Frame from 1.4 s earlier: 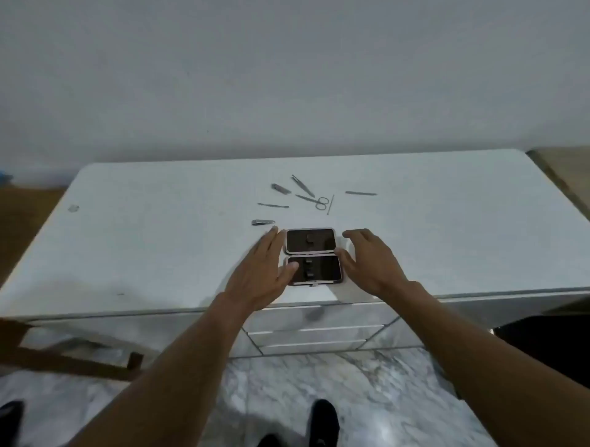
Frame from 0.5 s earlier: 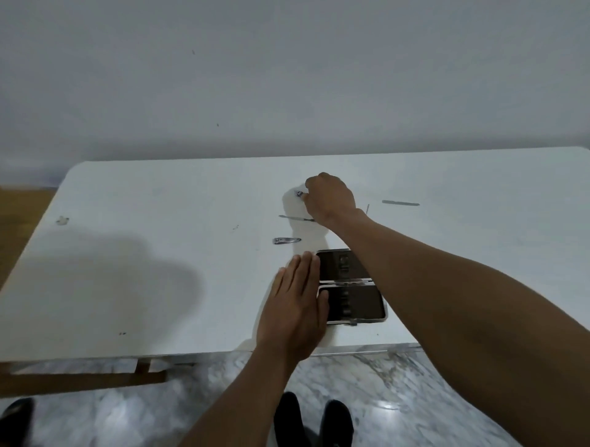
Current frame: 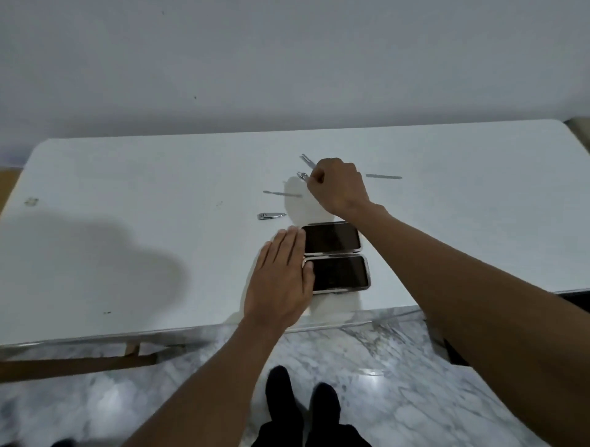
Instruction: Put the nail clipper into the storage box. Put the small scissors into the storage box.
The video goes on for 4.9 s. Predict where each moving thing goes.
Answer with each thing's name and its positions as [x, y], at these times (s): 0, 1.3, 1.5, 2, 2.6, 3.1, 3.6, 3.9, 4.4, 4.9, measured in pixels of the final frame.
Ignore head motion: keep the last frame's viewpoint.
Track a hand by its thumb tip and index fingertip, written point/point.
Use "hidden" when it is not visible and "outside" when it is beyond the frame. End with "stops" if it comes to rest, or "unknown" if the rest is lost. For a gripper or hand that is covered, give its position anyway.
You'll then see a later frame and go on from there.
large silver nail clipper: [304, 177] [375, 266] [381, 259] [359, 277] [354, 277] [349, 281] [349, 284] [345, 283] [335, 282] [335, 282]
left hand: [307, 261]/[299, 234] [307, 267]/[300, 232] [307, 266]/[300, 231] [307, 265]/[299, 230] [308, 266]/[299, 231] [310, 270]/[300, 234] [309, 279]/[299, 235] [310, 278]/[299, 235] stops
right hand: [314, 176]/[317, 184] [376, 272]/[383, 270] [372, 268]/[366, 251] [364, 278]/[359, 276] [361, 277]/[353, 269] [360, 279]/[345, 273] [362, 280]/[355, 283] [355, 280]/[349, 280] [337, 242]/[332, 237] [279, 214]/[271, 211]

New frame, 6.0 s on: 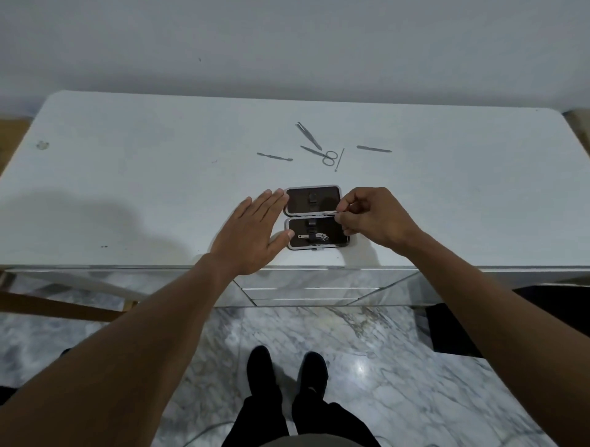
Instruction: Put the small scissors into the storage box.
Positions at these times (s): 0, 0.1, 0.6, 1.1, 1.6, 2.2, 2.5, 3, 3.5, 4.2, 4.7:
small slanted silver clipper (cuticle nipper): [341, 213] [333, 220] [330, 220] [327, 220] [311, 223] stops
small silver scissors: [321, 155] [321, 155] [321, 155] [321, 155] [321, 155] [321, 155] [321, 154] [318, 156] [327, 157] [341, 227] [332, 228]
right hand: [338, 217]/[340, 215] [339, 221]/[336, 218] [339, 219]/[338, 218] [340, 217]/[334, 219] [323, 220]/[317, 219] [342, 161]/[338, 159] [331, 158]/[333, 157] [328, 162]/[333, 155] [337, 163]/[338, 162] [357, 225]/[354, 225] [347, 225]/[345, 226]

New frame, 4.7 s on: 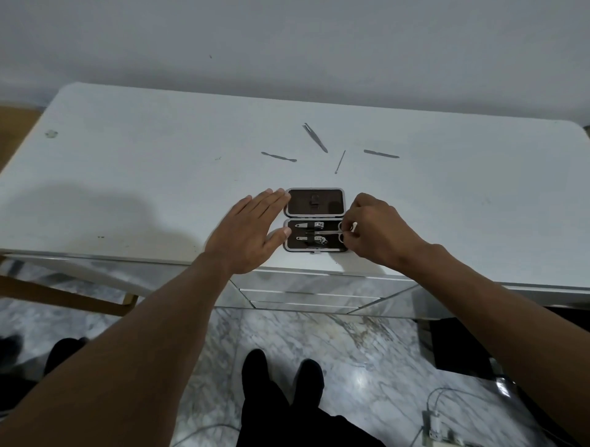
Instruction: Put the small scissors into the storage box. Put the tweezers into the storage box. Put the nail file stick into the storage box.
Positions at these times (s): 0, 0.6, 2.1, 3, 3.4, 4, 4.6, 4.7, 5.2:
silver tweezers: [315, 137] [315, 137] [345, 161] [339, 203] [328, 203] [316, 204] stops
right hand: [347, 230]/[346, 231] [337, 228]/[334, 233] [339, 164]/[342, 152] [345, 200]/[342, 200] [347, 203]/[337, 202] [337, 199]/[326, 186] [330, 201]/[323, 192] [329, 202]/[324, 192] [373, 163]/[373, 160]

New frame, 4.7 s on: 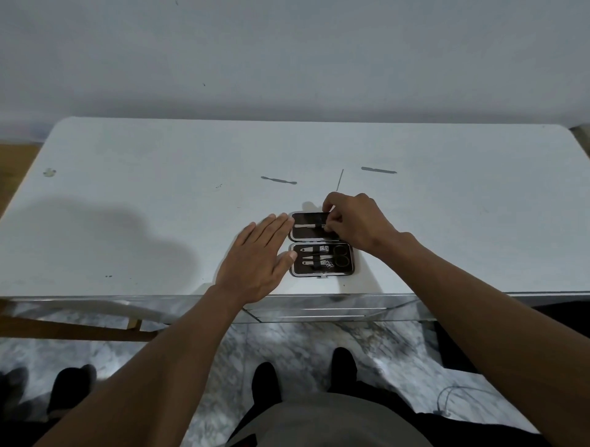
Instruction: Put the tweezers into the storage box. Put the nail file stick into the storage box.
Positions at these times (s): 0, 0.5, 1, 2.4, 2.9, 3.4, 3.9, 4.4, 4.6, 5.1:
flat metal nail file: [379, 170] [373, 172] [369, 172] [336, 231] [336, 232] [329, 232] stops
right hand: [332, 224]/[327, 215] [372, 181]/[371, 178] [382, 174]/[374, 170] [347, 227]/[339, 226] [355, 229]/[342, 228] [348, 228]/[331, 227] [352, 226]/[343, 230] [336, 226]/[329, 229] [335, 226]/[328, 229] [347, 225]/[341, 233]

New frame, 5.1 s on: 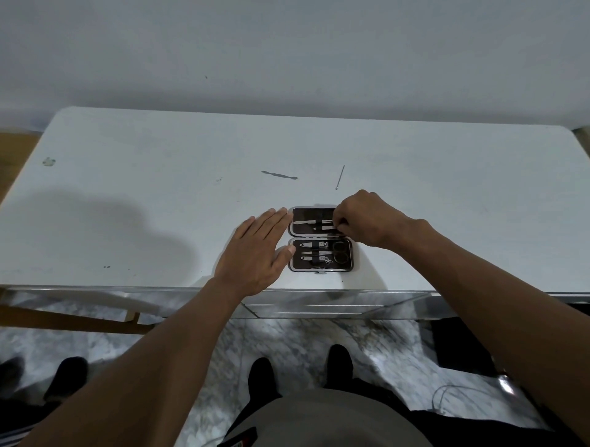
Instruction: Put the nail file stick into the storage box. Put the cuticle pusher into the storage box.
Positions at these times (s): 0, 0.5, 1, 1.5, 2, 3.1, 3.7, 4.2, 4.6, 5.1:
thin metal pick stick: [340, 178] [340, 178] [340, 178] [338, 183] [337, 183] [339, 175] [338, 211] [333, 215] stops
right hand: [346, 221]/[340, 229] [343, 223]/[339, 230] [336, 222]/[330, 224] [349, 188]/[337, 181] [360, 185]/[350, 175] [356, 184]/[346, 186] [357, 204]/[347, 209] [351, 207]/[341, 212] [346, 209]/[336, 212] [351, 208]/[341, 211]

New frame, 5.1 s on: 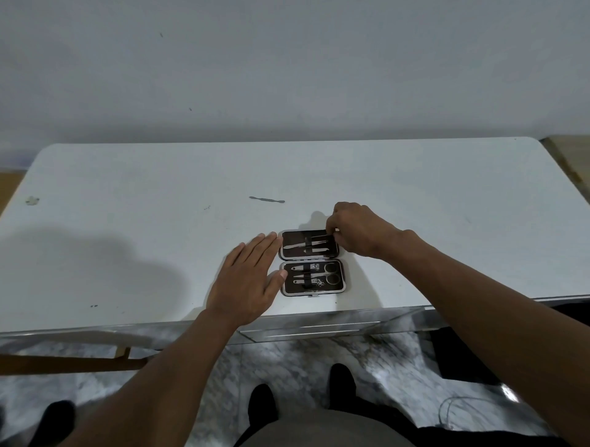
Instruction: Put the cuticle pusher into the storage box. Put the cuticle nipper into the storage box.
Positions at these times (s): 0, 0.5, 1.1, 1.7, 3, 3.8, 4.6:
thin metal pick stick: [321, 236] [320, 237] [308, 239] stops
double-ended metal cuticle pusher: [267, 200] [267, 200] [267, 200] [267, 200] [260, 199] [265, 195] [327, 197]
right hand: [339, 228]/[330, 231] [337, 229]/[329, 235] [326, 230]/[325, 236] [323, 229]/[326, 235] [277, 205]/[278, 192] [286, 196]/[278, 191] [333, 208]/[324, 203]

